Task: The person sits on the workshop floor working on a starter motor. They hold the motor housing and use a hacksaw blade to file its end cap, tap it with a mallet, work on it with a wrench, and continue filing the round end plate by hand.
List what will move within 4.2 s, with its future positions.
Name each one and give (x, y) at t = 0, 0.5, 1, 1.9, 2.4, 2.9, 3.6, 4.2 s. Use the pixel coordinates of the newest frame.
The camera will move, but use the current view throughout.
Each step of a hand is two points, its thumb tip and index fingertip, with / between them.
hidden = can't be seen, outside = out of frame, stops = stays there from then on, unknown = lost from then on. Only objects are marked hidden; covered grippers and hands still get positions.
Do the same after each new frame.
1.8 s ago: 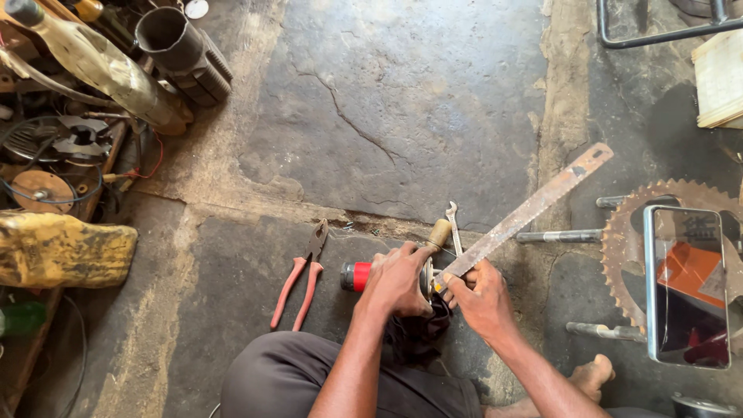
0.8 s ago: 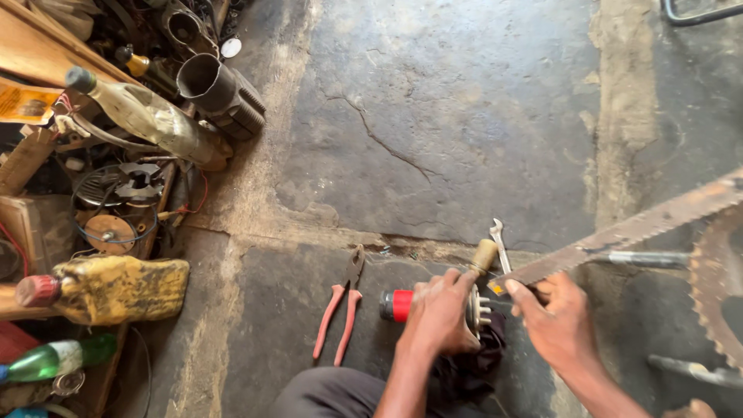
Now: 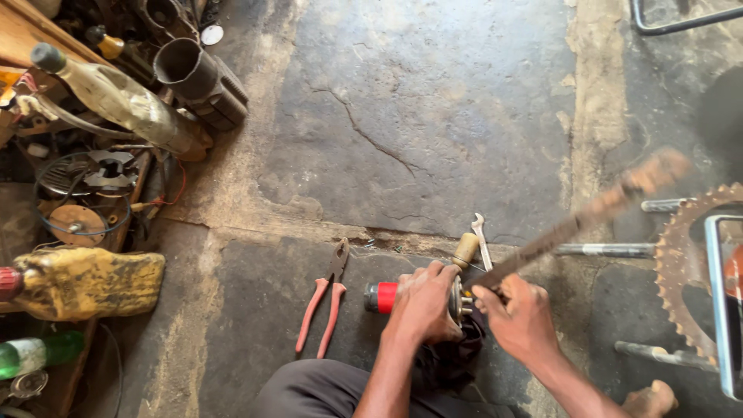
starter motor with red band: (397, 297) (398, 298) (428, 287) (421, 298) (416, 296) (421, 294) (425, 292) (421, 311)
rusty hacksaw blade: (571, 228) (569, 215) (565, 188) hidden hidden hidden hidden (633, 181)
left hand: (455, 330)/(456, 271) (452, 325)/(450, 249) (438, 313)/(434, 266) (461, 281)/(454, 274) (456, 280)/(451, 272) (462, 283)/(457, 275) (468, 293)/(463, 274) (467, 315)/(464, 281)
right hand: (478, 290)/(488, 293) (477, 280)/(485, 280) (486, 276)/(487, 250) (508, 332)/(500, 280) (512, 360)/(504, 302) (510, 351)/(510, 305) (509, 323)/(509, 277) (537, 300)/(559, 264)

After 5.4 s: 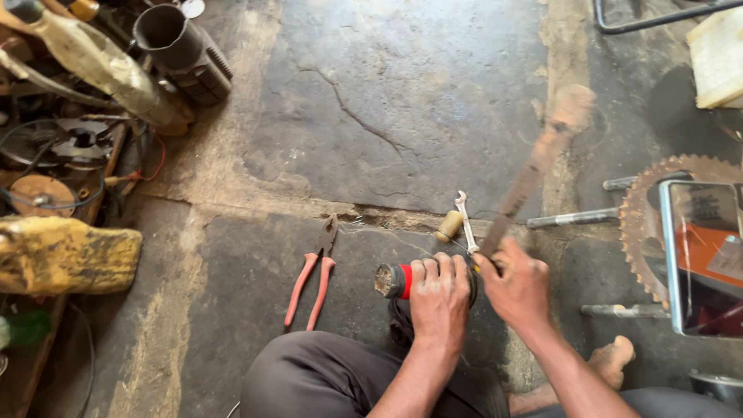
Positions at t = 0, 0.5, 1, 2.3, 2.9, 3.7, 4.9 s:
starter motor with red band: (412, 281) (415, 282) (414, 279) (409, 305) (405, 286) (421, 267) (434, 293)
rusty hacksaw blade: (531, 178) (573, 196) (573, 199) (478, 245) (511, 169) (507, 151) (577, 180)
left hand: (454, 276)/(448, 263) (456, 276)/(448, 262) (455, 272)/(448, 260) (448, 293)/(444, 268) (446, 274)/(443, 267) (440, 300)/(425, 229) (459, 281)/(453, 257)
right hand: (479, 257)/(493, 256) (487, 268)/(508, 274) (485, 262)/(508, 273) (491, 328)/(488, 309) (476, 261)/(479, 250) (477, 240)/(482, 231) (490, 262)/(503, 258)

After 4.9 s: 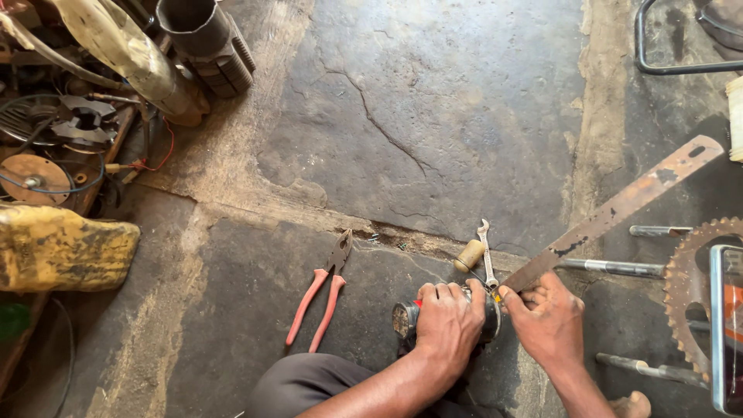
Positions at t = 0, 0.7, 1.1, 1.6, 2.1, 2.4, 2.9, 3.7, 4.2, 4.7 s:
starter motor with red band: (441, 316) (443, 318) (446, 315) (446, 316) (448, 314) (447, 313) (450, 310) (459, 307) stops
rusty hacksaw blade: (606, 217) (625, 261) (627, 319) (626, 309) (629, 297) (628, 299) (632, 234) (633, 330) (628, 312) (620, 318)
left hand: (469, 307)/(465, 280) (469, 305)/(466, 281) (464, 303)/(460, 276) (463, 305)/(460, 277) (467, 301)/(463, 278) (468, 301)/(463, 277) (476, 305)/(478, 281) (463, 302)/(458, 270) (458, 322)/(457, 268) (458, 341)/(450, 276)
right hand: (504, 290)/(517, 288) (504, 295)/(515, 295) (506, 305)/(521, 306) (509, 301)/(526, 305) (507, 301)/(521, 305) (507, 296)/(519, 297) (511, 290)/(520, 300) (506, 308)/(515, 313) (534, 291)/(540, 288) (511, 310)/(507, 300)

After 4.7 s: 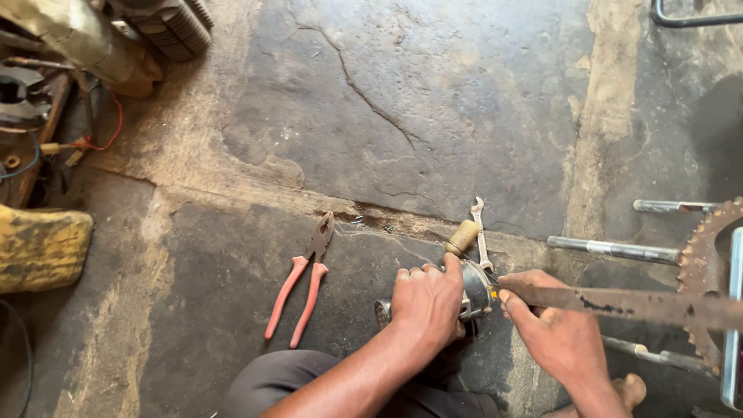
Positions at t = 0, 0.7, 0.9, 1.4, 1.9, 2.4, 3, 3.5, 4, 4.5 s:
starter motor with red band: (453, 296) (454, 278) (454, 278) (451, 291) (453, 289) (446, 288) (443, 287) (441, 290) (440, 289) (439, 299)
rusty hacksaw blade: (625, 304) (619, 324) (618, 315) (630, 306) (637, 284) (630, 266) (621, 276) (542, 194) (523, 190) (555, 251)
left hand: (450, 326)/(442, 258) (465, 312)/(441, 257) (464, 312)/(440, 255) (450, 317)/(442, 254) (467, 326)/(435, 261) (450, 328)/(438, 261) (446, 325)/(443, 254) (438, 328)/(440, 262) (435, 327)/(440, 261) (439, 336)/(440, 269)
right hand: (507, 296)/(502, 284) (500, 277)/(502, 264) (502, 280)/(500, 269) (527, 272)/(526, 258) (514, 279)/(515, 266) (487, 288)/(486, 278) (486, 285)/(486, 275) (476, 281)/(483, 259) (480, 279)/(475, 250) (472, 299)/(498, 307)

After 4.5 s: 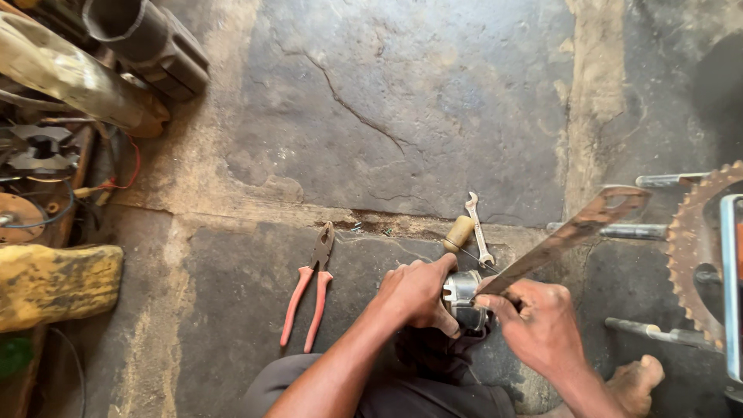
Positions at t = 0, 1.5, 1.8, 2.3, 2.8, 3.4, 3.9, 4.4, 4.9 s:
starter motor with red band: (449, 300) (456, 311) (456, 312) (459, 310) (459, 303) (447, 296) (450, 297) (456, 291) (467, 274)
rusty hacksaw blade: (557, 242) (594, 210) (565, 208) (516, 211) (523, 201) stops
screwdriver with yellowish handle: (459, 235) (459, 235) (459, 235) (459, 235) (467, 235) (474, 243) (498, 254) (515, 269) (554, 282)
left hand: (452, 337)/(448, 270) (458, 353)/(454, 282) (454, 352)/(455, 284) (455, 347)/(459, 283) (446, 336)/(466, 278) (437, 331)/(452, 267) (443, 332)/(452, 273) (453, 322)/(453, 262) (458, 309)/(465, 251)
right hand: (483, 297)/(512, 302) (505, 307)/(512, 313) (497, 312)/(506, 317) (526, 285)/(530, 279) (494, 280)/(485, 261) (491, 280)/(499, 268) (489, 267)/(500, 251) (508, 270)/(503, 259) (527, 264)/(530, 264)

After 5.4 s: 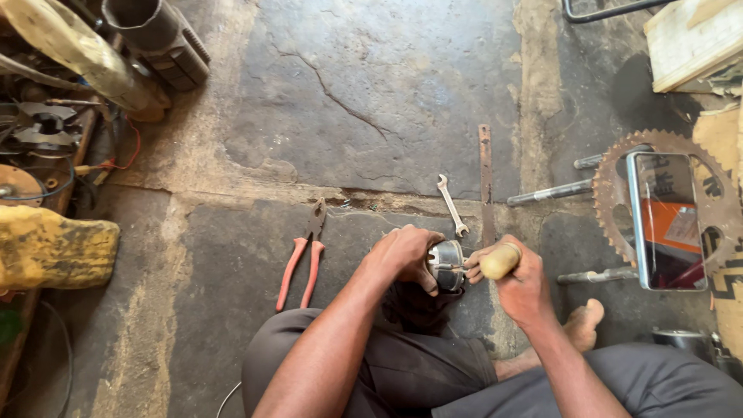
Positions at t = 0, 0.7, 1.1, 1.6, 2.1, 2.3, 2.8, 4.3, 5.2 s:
starter motor with red band: (438, 266) (439, 266) (439, 263) (440, 265) (439, 267) (438, 268) (440, 290) (435, 279) (433, 280)
screwdriver with yellowish handle: (498, 261) (497, 267) (498, 269) (499, 262) (493, 271) (493, 272) (569, 281) (510, 268) (505, 268)
left hand: (430, 295)/(439, 239) (432, 298)/(440, 242) (433, 295)/(438, 240) (433, 297)/(439, 244) (431, 298)/(439, 242) (432, 301)/(440, 244) (438, 314)/(442, 268) (439, 314)/(429, 254) (438, 313)/(426, 251)
right hand: (491, 264)/(484, 257) (494, 268)/(483, 262) (482, 262)/(483, 260) (499, 267)/(486, 260) (487, 266)/(483, 265) (496, 273)/(487, 270) (546, 286)/(546, 278) (496, 278)/(497, 271) (492, 277)/(492, 270)

